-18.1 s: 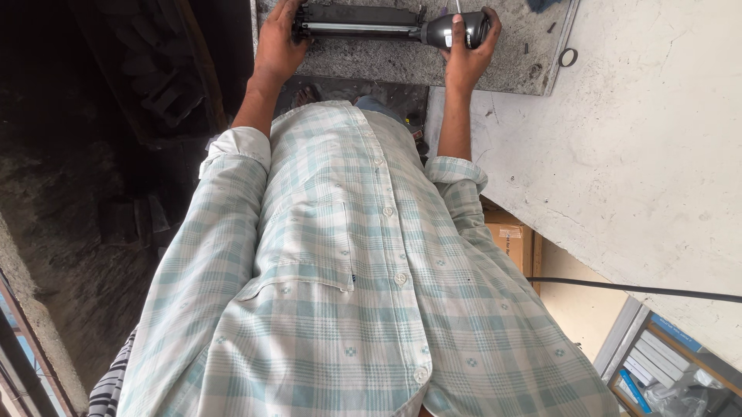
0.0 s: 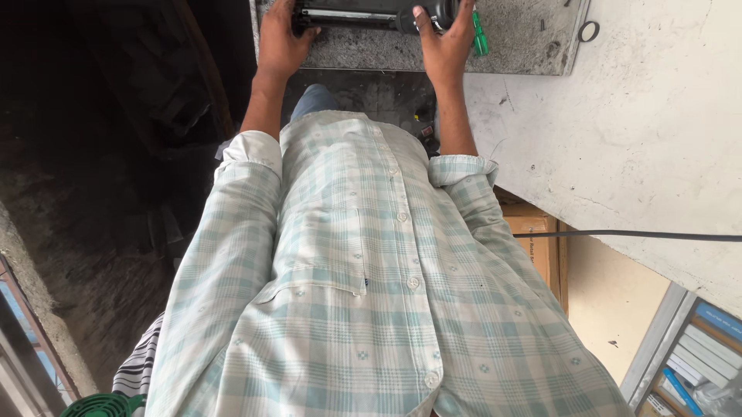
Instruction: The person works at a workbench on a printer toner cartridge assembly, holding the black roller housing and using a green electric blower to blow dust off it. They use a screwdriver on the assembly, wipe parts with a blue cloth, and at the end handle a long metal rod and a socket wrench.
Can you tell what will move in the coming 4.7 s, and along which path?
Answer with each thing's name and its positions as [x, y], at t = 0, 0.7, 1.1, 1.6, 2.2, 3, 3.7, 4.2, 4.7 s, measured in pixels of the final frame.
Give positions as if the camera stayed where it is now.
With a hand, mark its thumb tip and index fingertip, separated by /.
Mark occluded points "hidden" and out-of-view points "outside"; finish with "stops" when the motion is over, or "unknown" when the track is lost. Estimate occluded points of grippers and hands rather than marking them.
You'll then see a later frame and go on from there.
black toner cartridge roller housing: [362, 14] [359, 23] [366, 20] [366, 23] [363, 21] [362, 23] [352, 25] [374, 25] [375, 29]
black toner powder bottle: hidden [420, 21] [425, 24] [428, 17] [403, 14] [394, 10] [380, 9] [438, 29] [452, 46]
left hand: [325, 22]/outside [320, 36]/outside [324, 38]/outside [323, 44]/outside [325, 41]/outside [328, 43]/outside stops

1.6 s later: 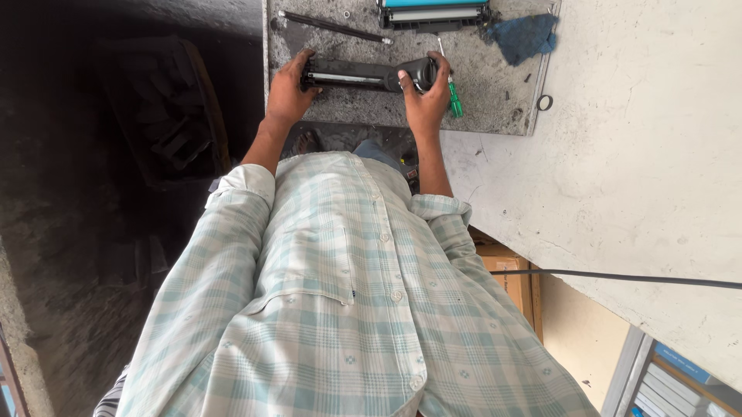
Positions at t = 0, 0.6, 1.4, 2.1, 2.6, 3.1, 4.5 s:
black toner powder bottle: [413, 75] [391, 71] [384, 68] [372, 66] [421, 85] [433, 100] [398, 76]
left hand: [320, 92]/[313, 52] [322, 89]/[315, 48] [325, 91]/[319, 50] [328, 91]/[323, 50] stops
right hand: [398, 72]/[430, 53] [376, 67]/[403, 44] [365, 66]/[391, 37] [354, 65]/[379, 29] [435, 71]/[434, 67] [456, 89]/[418, 76] [387, 73]/[416, 44]

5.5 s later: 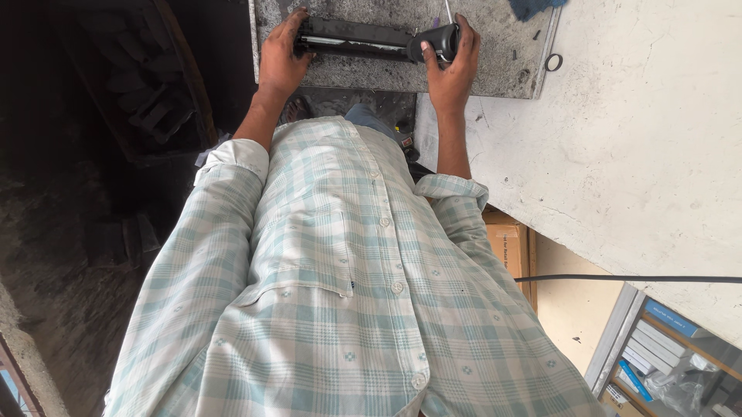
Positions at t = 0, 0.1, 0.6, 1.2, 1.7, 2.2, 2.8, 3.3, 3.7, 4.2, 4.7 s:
black toner cartridge roller housing: [359, 41] [359, 40] [355, 38] [352, 43] [346, 47] [357, 40] [358, 41] [348, 34] [334, 30] [346, 30] [348, 31]
black toner powder bottle: [435, 45] [432, 45] [393, 35] [345, 18] [353, 24] [402, 40] [432, 49] [386, 34] [360, 28] [381, 31] [408, 35]
left hand: [316, 50]/[308, 6] [316, 50]/[308, 6] [316, 50]/[309, 6] [319, 48]/[313, 4] [320, 48]/[313, 2] [319, 50]/[312, 5] [319, 50]/[311, 6] [312, 45]/outside [308, 41]/outside stops
right hand: [422, 43]/[458, 14] [420, 43]/[455, 14] [378, 39]/[410, 0] [327, 26]/outside [336, 30]/outside [388, 40]/[421, 6] [420, 45]/[456, 18] [371, 32]/outside [343, 32]/outside [365, 29]/outside [396, 31]/outside

